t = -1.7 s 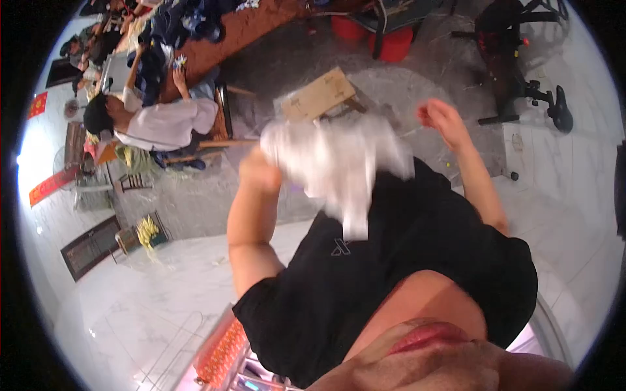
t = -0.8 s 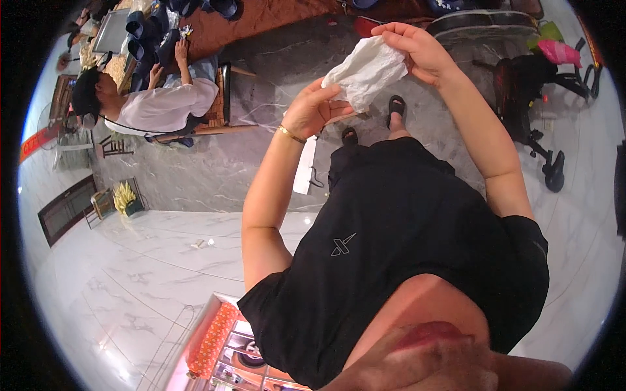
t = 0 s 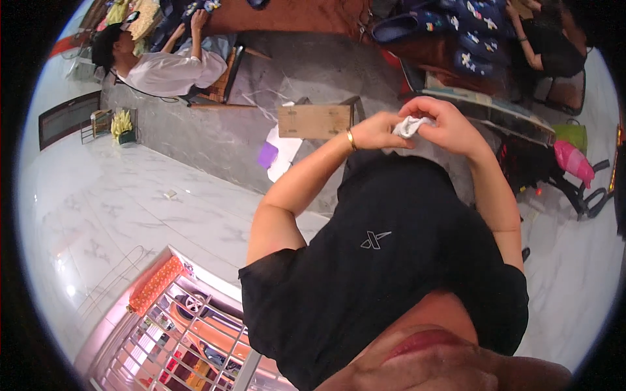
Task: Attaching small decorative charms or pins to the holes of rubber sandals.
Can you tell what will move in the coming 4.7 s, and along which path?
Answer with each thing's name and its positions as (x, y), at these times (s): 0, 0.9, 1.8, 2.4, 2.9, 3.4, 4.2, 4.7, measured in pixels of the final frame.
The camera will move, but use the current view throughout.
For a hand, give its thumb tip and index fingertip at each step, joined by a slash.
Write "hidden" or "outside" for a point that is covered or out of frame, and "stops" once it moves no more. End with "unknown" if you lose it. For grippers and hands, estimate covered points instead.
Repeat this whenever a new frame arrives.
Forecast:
white wipe: (410, 126) (345, 35) outside outside outside (346, 8) outside outside
left hand: (410, 151)/(414, 132) (333, 31)/(344, 32) outside outside (281, 64)/(280, 58) unknown
right hand: (418, 127)/(406, 114) (367, 30)/(363, 28) outside outside outside (352, 4)/(351, 6) outside outside

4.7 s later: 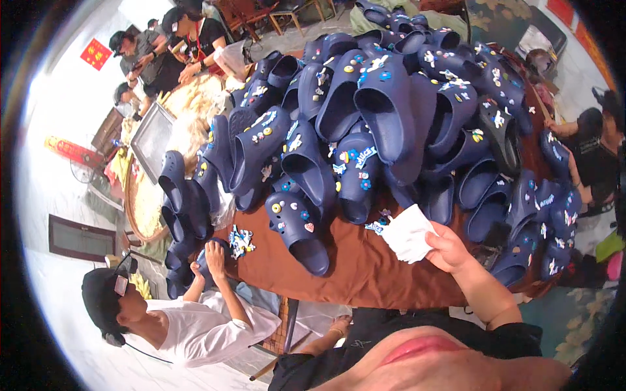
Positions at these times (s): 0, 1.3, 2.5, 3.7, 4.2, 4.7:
white wipe: (409, 234) hidden (434, 387) hidden hidden hidden

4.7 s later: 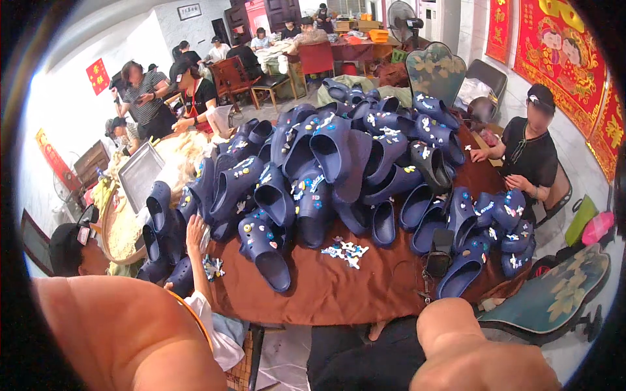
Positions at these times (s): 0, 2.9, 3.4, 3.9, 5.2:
white wipe: hidden outside outside outside (464, 387)
right hand: outside (321, 386)/(266, 360) outside outside unknown

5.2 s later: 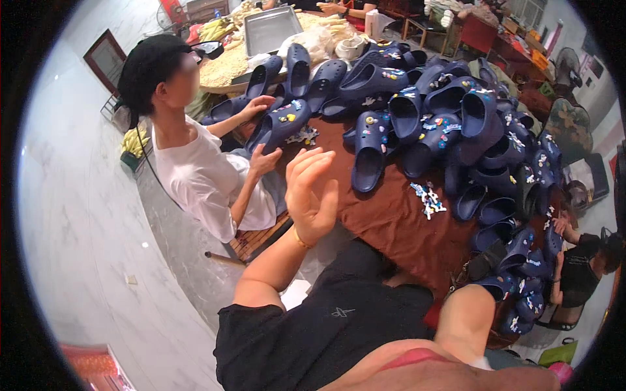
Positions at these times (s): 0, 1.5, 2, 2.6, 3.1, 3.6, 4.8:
white wipe: (479, 364) hidden hidden hidden (319, 346) (346, 342) (490, 224)
left hand: (330, 184)/(328, 162) (303, 170)/(299, 146) (314, 161)/(311, 139) (315, 172)/(316, 152) (335, 177)/(339, 155) (344, 180)/(348, 160) (372, 298)/(371, 289)
right hand: outside (355, 280)/(390, 253) (374, 315)/(385, 280) (376, 365)/(355, 352) (363, 378)/(320, 364) (370, 369)/(350, 356) (520, 231)/(499, 205)

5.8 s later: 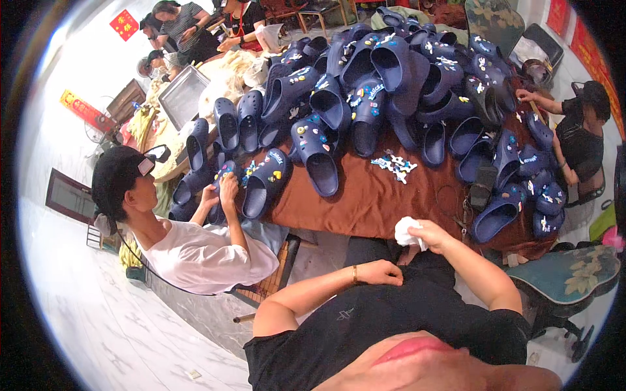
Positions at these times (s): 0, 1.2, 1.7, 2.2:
white wipe: (409, 232) (403, 236) (336, 171) (343, 266)
left hand: (402, 285)/(400, 284) (391, 273)/(403, 261) (318, 52)/(320, 54) (305, 69)/(301, 70)
right hand: (408, 231)/(403, 233) (404, 236)/(399, 237) (331, 171)/(317, 157) (345, 272)/(326, 273)

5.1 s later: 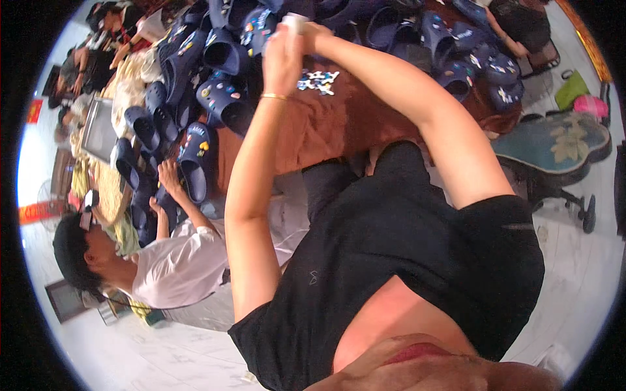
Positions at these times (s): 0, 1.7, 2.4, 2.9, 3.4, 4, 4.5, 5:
white wipe: (293, 23) (357, 67) (417, 121) (377, 64) (334, 17) outside (484, 134) (447, 90)
left hand: (297, 38)/(295, 29) (327, 44)/(367, 49) (402, 147)/(414, 114) (377, 30)/(414, 30) (346, 52)/(356, 39) (315, 16)/(321, 1) (497, 184)/(497, 179) (487, 148)/(496, 125)
right hand: (291, 45)/(294, 41) outside outside outside outside (285, 24)/(278, 12) (335, 33)/(338, 32) outside

